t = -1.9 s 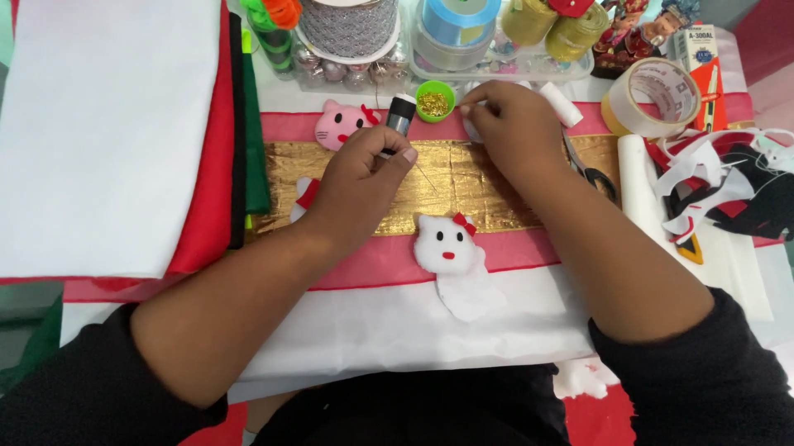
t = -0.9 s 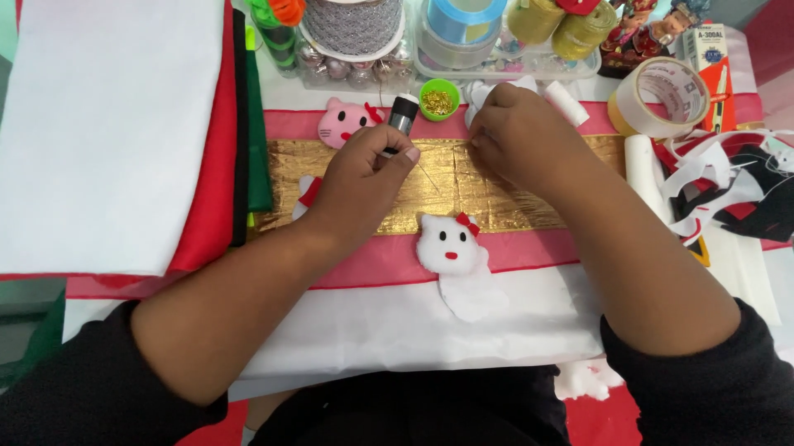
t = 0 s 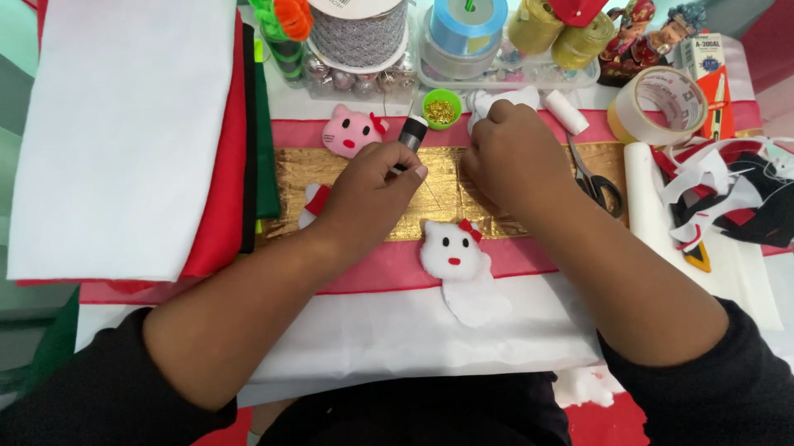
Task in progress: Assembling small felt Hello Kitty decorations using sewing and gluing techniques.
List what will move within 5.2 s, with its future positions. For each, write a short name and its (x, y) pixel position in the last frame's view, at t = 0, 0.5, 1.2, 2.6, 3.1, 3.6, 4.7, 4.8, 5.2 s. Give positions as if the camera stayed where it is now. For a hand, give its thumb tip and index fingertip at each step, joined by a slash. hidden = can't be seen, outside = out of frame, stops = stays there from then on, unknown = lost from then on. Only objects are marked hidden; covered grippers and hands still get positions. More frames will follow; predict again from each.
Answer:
black thread spool: (408, 144) (408, 144) (408, 144) (411, 144) (411, 145) (414, 146) (416, 132) (418, 133) (424, 139)
sewing needle: (432, 192) (431, 194) (431, 193) (433, 195) (432, 195) (436, 197) (436, 180) (435, 177) (413, 150)
left hand: (418, 170)/(418, 178) (416, 172)/(418, 180) (416, 173)/(418, 180) (416, 173)/(418, 181) (419, 177)/(421, 182) (420, 176)/(422, 180) (418, 154)/(420, 167) (411, 151)/(416, 166) (397, 136)/(401, 154)
right hand: (473, 145)/(487, 146) (491, 137)/(489, 135) (479, 146)/(485, 144) (635, 84)/(616, 79) unknown

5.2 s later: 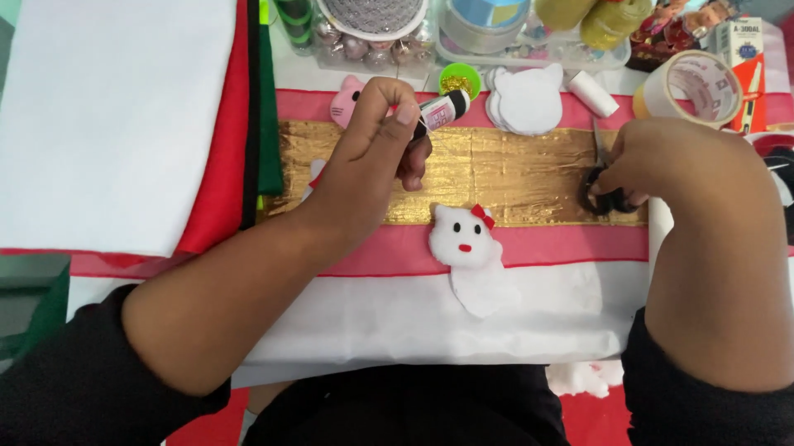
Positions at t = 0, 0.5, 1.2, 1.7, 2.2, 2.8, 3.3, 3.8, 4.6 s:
black thread spool: (438, 114) (438, 102) (429, 107) (422, 107) (423, 114) (427, 122) (413, 103) (418, 106) (442, 131)
black-handled scissors: (603, 168) (569, 144) (507, 140) (496, 144) (495, 145) (494, 152) (487, 135) (492, 138) (501, 156)
sewing needle: (426, 126) (451, 155) (413, 116) (411, 119) (413, 121) (415, 125) (413, 123) (410, 119) hidden
pink and white paper spool label: (439, 114) (434, 111) (427, 107) (421, 107) (423, 114) (426, 122) (413, 103) (418, 106) (439, 131)
left hand: (409, 109)/(412, 131) (432, 126)/(430, 144) (397, 92)/(395, 122) (391, 86)/(390, 114) (395, 92)/(389, 122) (401, 99)/(399, 127) (392, 95)/(391, 118) (388, 90)/(387, 118) (416, 110)/(417, 140)
right hand: (610, 190)/(627, 203) (583, 160)/(557, 125) (535, 162)/(506, 126) (524, 166)/(497, 128) (523, 158)/(491, 130) (515, 174)/(490, 136) (514, 145)/(489, 124) (514, 149)/(491, 121) (520, 173)/(492, 148)

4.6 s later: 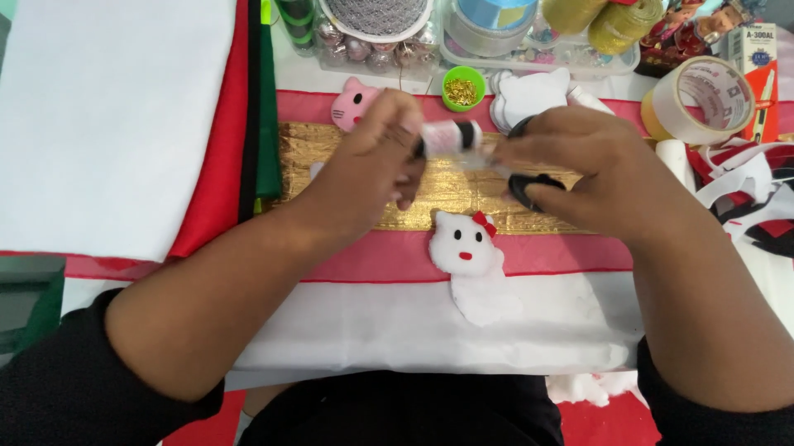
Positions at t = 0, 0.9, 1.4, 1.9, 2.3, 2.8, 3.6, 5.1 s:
black thread spool: (445, 138) (438, 127) (435, 129) (443, 139) (455, 165) (481, 159) (481, 152) (464, 191)
black-handled scissors: (506, 164) (506, 148) (503, 149) (492, 196) (495, 198) (505, 200) stops
sewing needle: hidden (422, 134) (420, 136) (430, 144) (436, 151) (444, 158) hidden hidden
pink and white paper spool label: (443, 138) (438, 127) (435, 129) (443, 139) (456, 165) (482, 159) (484, 152) (464, 190)
left hand: (419, 116)/(420, 146) (411, 107)/(401, 140) (409, 108)/(401, 139) (418, 121)/(416, 145) (436, 140)/(431, 158) (432, 135)/(430, 153) (460, 180)/(458, 142) (478, 200)/(482, 148)
right hand: (525, 182)/(497, 155) (532, 157)/(505, 132) (524, 156)/(499, 138) (526, 220)/(493, 171) (518, 176)/(511, 149) (491, 181)/(490, 152) (487, 176)/(489, 147) (490, 182)/(494, 184)

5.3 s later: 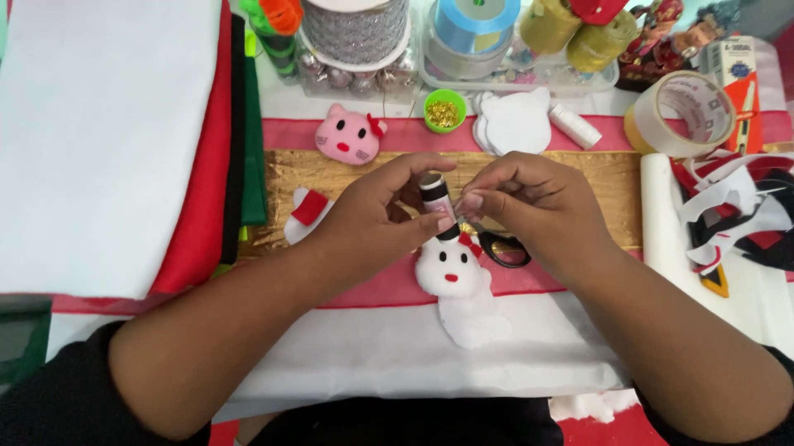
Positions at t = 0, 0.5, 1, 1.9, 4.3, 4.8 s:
black thread spool: (439, 206) (439, 202) (433, 201) (434, 206) (396, 180) (400, 183)
pink and white paper spool label: (440, 209) (435, 207) (434, 205) (436, 212) (402, 183) (410, 181)
left hand: (448, 219)/(455, 167) (437, 216)/(455, 169) (444, 212)/(449, 168) (443, 220)/(450, 163) (400, 191)/(422, 129) (410, 198)/(427, 136)
right hand: (470, 198)/(471, 203) (489, 174)/(490, 181) (449, 238)/(450, 192) (449, 226)/(462, 218) (732, 151)/(729, 147) unknown

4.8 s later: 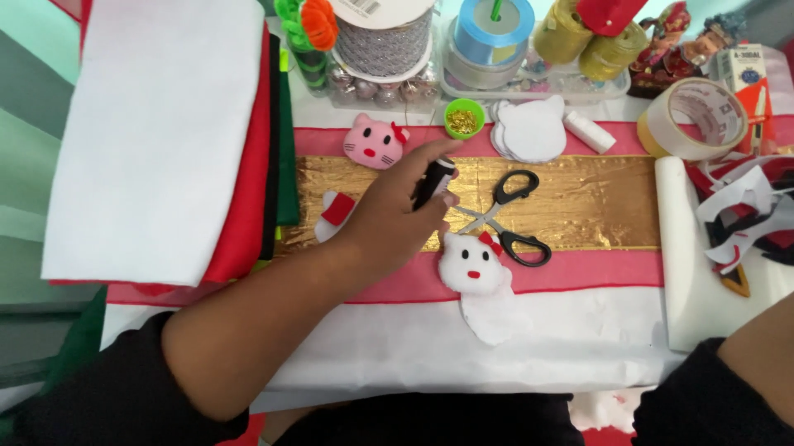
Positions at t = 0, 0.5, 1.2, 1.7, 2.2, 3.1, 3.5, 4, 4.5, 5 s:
black thread spool: (432, 186) (447, 180) (461, 184) (453, 180) (454, 175) (464, 185) (461, 184) (463, 190) (464, 181) (456, 176)
pink and white paper spool label: (442, 185) (493, 177) (563, 168) hidden hidden hidden hidden hidden hidden hidden
left hand: (442, 200)/(457, 143) (445, 206)/(460, 131) (453, 198)/(466, 140) (455, 186)/(464, 132) (458, 183)/(468, 128) (467, 198)/(467, 153) (474, 208)/(460, 168) (469, 209)/(474, 170) (466, 201)/(469, 161) (464, 197)/(457, 150)

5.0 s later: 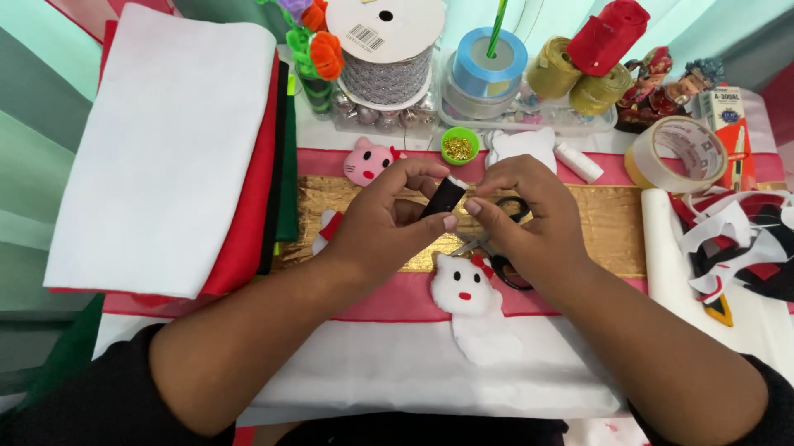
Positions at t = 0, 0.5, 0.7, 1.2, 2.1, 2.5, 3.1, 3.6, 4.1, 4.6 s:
black thread spool: (442, 201) (445, 202) (442, 200) (445, 199) (448, 203) (448, 203) (448, 201) (442, 217) (431, 213) (423, 174)
left hand: (449, 221)/(444, 176) (452, 218)/(448, 179) (448, 214)/(447, 176) (444, 209)/(448, 180) (439, 206)/(452, 183) (436, 206)/(455, 185) (441, 205)/(454, 178) (442, 224)/(450, 201) (428, 226)/(441, 204) (421, 186)/(422, 156)
right hand: (468, 200)/(480, 192) (476, 194)/(475, 195) (478, 193)/(476, 193) (479, 188)/(476, 189) (478, 193)/(478, 197) (488, 185)/(488, 187) (504, 180)/(506, 184) (541, 152)/(539, 151) (521, 161)/(528, 161) (559, 136)/(562, 144)

